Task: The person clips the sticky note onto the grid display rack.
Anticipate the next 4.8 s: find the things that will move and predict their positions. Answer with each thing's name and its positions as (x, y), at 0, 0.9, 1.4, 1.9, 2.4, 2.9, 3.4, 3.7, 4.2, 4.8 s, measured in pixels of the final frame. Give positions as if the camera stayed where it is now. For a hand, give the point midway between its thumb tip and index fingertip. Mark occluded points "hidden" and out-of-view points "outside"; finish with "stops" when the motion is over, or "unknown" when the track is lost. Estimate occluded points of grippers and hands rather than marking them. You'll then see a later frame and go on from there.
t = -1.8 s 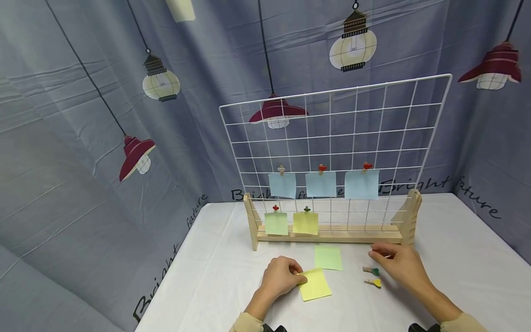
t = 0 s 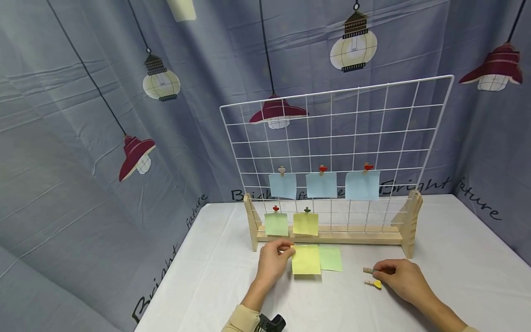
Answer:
yellow sticky note: (306, 260) (317, 249) (322, 242) (327, 239) (335, 232) (338, 229) (339, 226) stops
wooden clip with green heart: (370, 271) (369, 255) (366, 243) (368, 237) (365, 227) (358, 220) (351, 214) (347, 211) stops
left hand: (301, 248) (313, 234) (317, 228) (323, 226) (331, 220) (335, 218) stops
right hand: (380, 273) (378, 256) (374, 240) (376, 234) (374, 225) (367, 217) (360, 211) (356, 209) (354, 210) (350, 209)

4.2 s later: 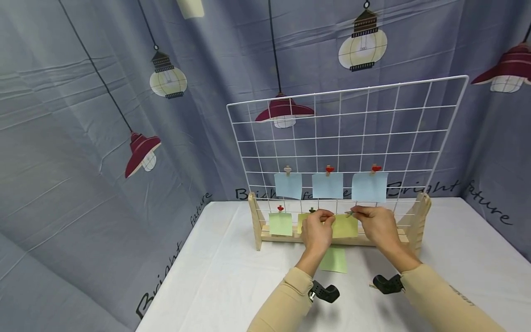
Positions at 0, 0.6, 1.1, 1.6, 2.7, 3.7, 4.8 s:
left hand: (341, 215) (342, 215) (341, 216) (339, 221) (331, 240) (330, 252) (330, 253)
right hand: (360, 211) (356, 211) (357, 210) (360, 218) (379, 246) (385, 265) (387, 291)

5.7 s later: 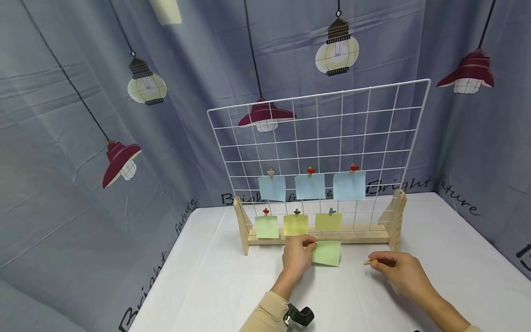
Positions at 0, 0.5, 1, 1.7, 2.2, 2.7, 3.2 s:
light green sticky note: (327, 253) (342, 246) (352, 245) (361, 234) (364, 228) stops
wooden clip with yellow heart: (371, 262) (369, 246) (363, 236) (368, 220) (372, 215) stops
left hand: (323, 242) (338, 236) (348, 235) (356, 225) (358, 220) stops
right hand: (377, 261) (377, 242) (374, 234) (378, 218) (383, 213) (382, 209) (379, 210)

